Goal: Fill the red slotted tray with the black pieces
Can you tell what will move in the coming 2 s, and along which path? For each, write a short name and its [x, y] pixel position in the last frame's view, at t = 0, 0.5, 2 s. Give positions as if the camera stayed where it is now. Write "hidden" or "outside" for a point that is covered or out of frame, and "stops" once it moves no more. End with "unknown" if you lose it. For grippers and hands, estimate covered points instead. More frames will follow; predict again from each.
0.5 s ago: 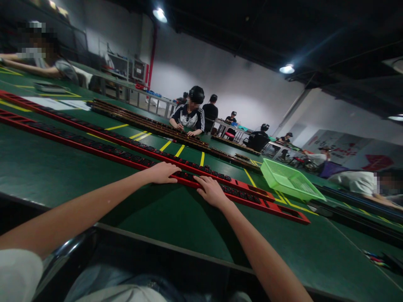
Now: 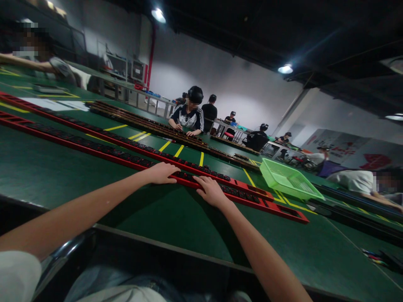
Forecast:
long red slotted tray with black pieces: [183, 179] [184, 179] [193, 183]

